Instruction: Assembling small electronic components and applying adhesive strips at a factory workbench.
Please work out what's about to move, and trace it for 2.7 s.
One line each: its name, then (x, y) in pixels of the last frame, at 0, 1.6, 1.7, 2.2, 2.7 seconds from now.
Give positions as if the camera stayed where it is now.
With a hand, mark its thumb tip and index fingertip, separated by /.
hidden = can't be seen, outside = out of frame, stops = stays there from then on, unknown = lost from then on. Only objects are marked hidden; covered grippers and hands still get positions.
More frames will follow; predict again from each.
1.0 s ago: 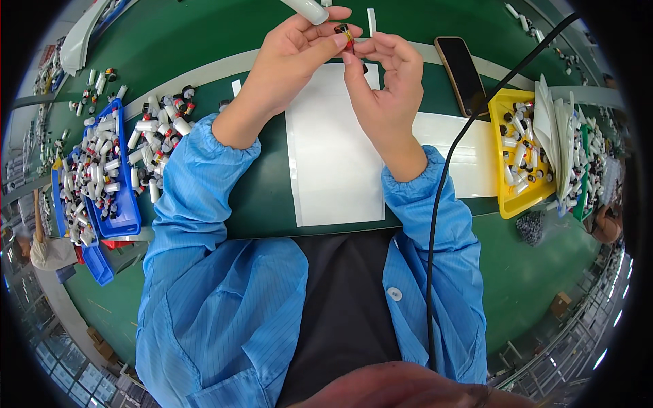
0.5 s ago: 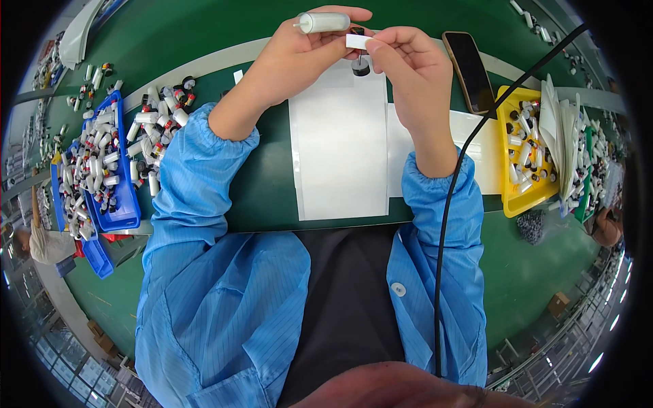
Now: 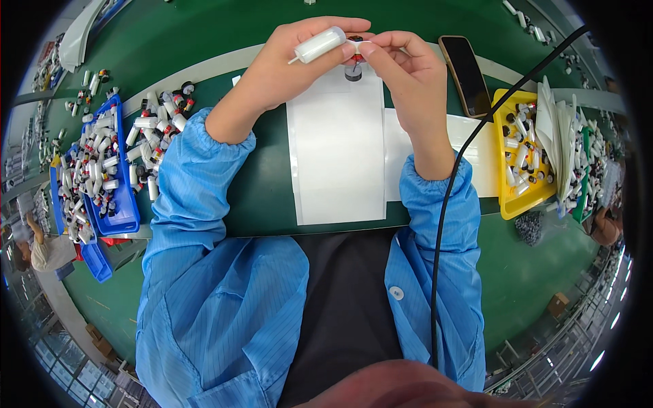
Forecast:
wired component with white cylinder and black cap: (339, 47) outside stops
wired component with white cylinder and black cap: hidden outside (286, 10) (343, 34) (339, 32)
white adhesive strip: hidden (352, 48) (350, 19) (369, 23) (363, 22)
left hand: (349, 53)/(363, 24) outside outside (343, 50)/(352, 23) (335, 38)/(345, 14)
right hand: (371, 50)/(376, 34) (351, 73)/(366, 51) (333, 66)/(360, 31) (352, 64)/(372, 39) (343, 64)/(363, 37)

